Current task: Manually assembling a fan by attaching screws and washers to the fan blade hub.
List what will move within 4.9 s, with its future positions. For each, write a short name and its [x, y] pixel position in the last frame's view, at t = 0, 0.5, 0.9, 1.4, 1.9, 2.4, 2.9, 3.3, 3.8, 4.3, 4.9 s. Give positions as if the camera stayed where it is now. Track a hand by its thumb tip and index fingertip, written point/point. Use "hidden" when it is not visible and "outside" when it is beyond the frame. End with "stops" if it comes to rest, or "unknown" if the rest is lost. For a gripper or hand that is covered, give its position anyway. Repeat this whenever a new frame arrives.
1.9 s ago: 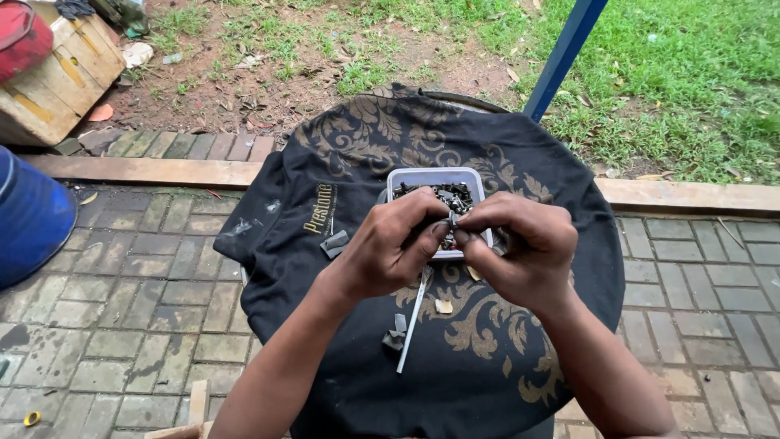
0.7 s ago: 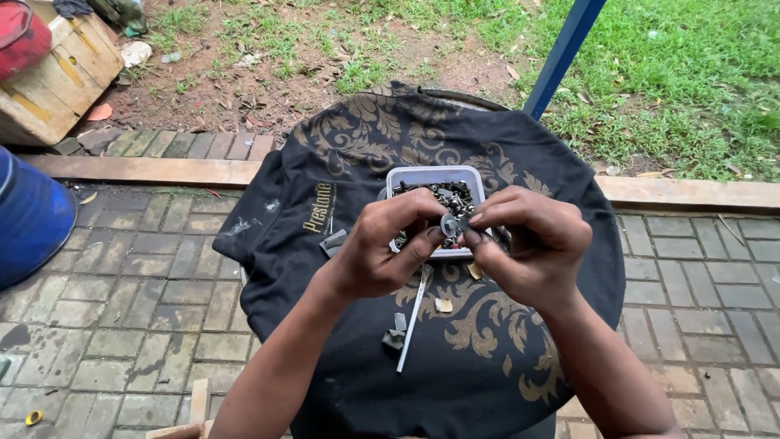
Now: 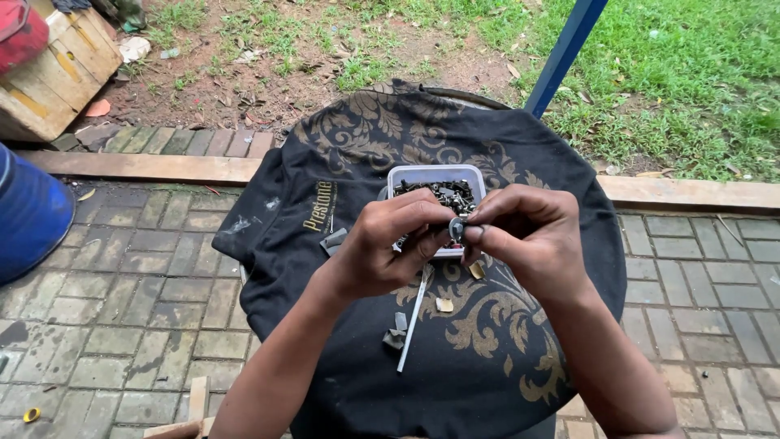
metal screw with washer: [456, 228] [455, 222] [453, 224] [454, 220] [454, 214] [452, 213] [452, 212] [449, 209] [452, 217] [456, 216] [458, 216]
left hand: [449, 227]/[466, 222] [448, 221]/[459, 213] [445, 226]/[456, 221] [448, 218]/[462, 215] [443, 211]/[461, 219] [440, 209]/[460, 215] [442, 212]/[460, 212] [444, 209]/[455, 200] [446, 220]/[455, 209] [446, 213]/[463, 212] [447, 215]/[462, 213]
right hand: [465, 234]/[472, 226] [461, 228]/[467, 218] [463, 227]/[465, 217] [463, 222]/[467, 214] [461, 224]/[464, 218] [463, 219]/[464, 214] [466, 209]/[467, 206] [473, 204]/[470, 190] [464, 223]/[469, 214] [466, 220]/[471, 215] [467, 217]/[474, 219]

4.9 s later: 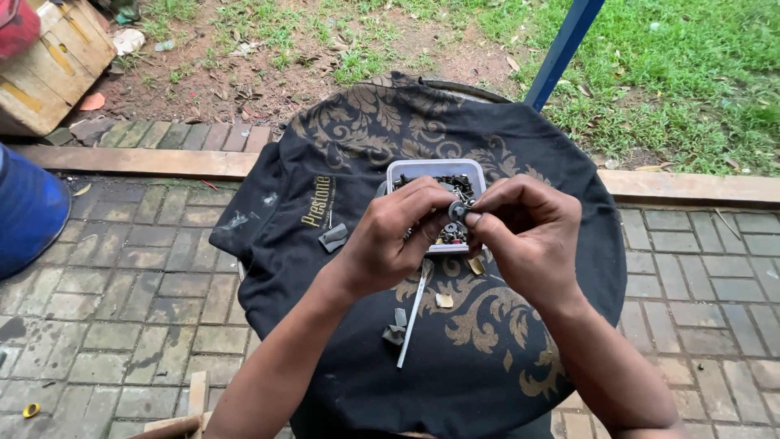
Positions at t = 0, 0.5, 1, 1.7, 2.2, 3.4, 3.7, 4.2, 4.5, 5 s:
metal screw with washer: [458, 211] [459, 212] [459, 210] [459, 210] [459, 210] [464, 210] [459, 210] [457, 215] [461, 220] [460, 228]
left hand: [447, 210]/[462, 208] [450, 212]/[464, 209] [450, 210]/[464, 209] [450, 211]/[464, 211] [451, 209]/[467, 209] [454, 210]/[469, 208] [450, 210]/[459, 216] [446, 214]/[458, 225] [449, 217]/[460, 230] [447, 228]/[461, 242]
right hand: [467, 212]/[475, 214] [470, 213]/[476, 215] [471, 210]/[479, 212] [471, 210]/[478, 214] [467, 214]/[475, 216] [475, 214]/[476, 213] [470, 218]/[469, 213] [470, 217]/[485, 213] [472, 217]/[490, 212] [468, 228]/[489, 219]

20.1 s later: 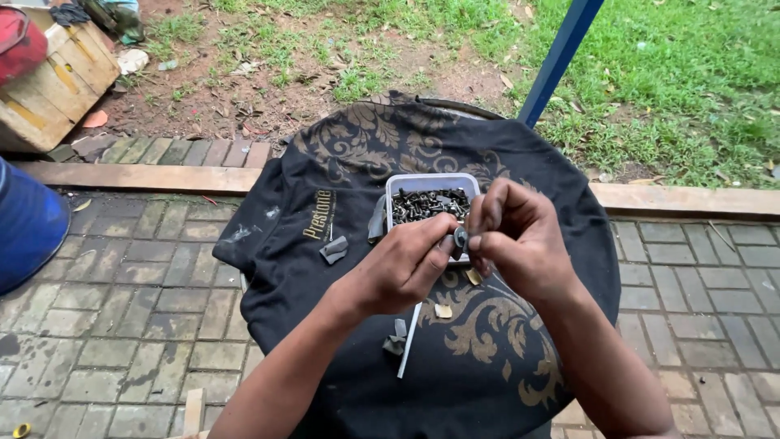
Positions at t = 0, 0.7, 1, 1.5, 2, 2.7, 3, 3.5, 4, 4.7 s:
right hand: [464, 241]/[495, 231] [469, 234]/[499, 227] [465, 239]/[497, 233] [465, 234]/[491, 227] [462, 233]/[487, 223] stops

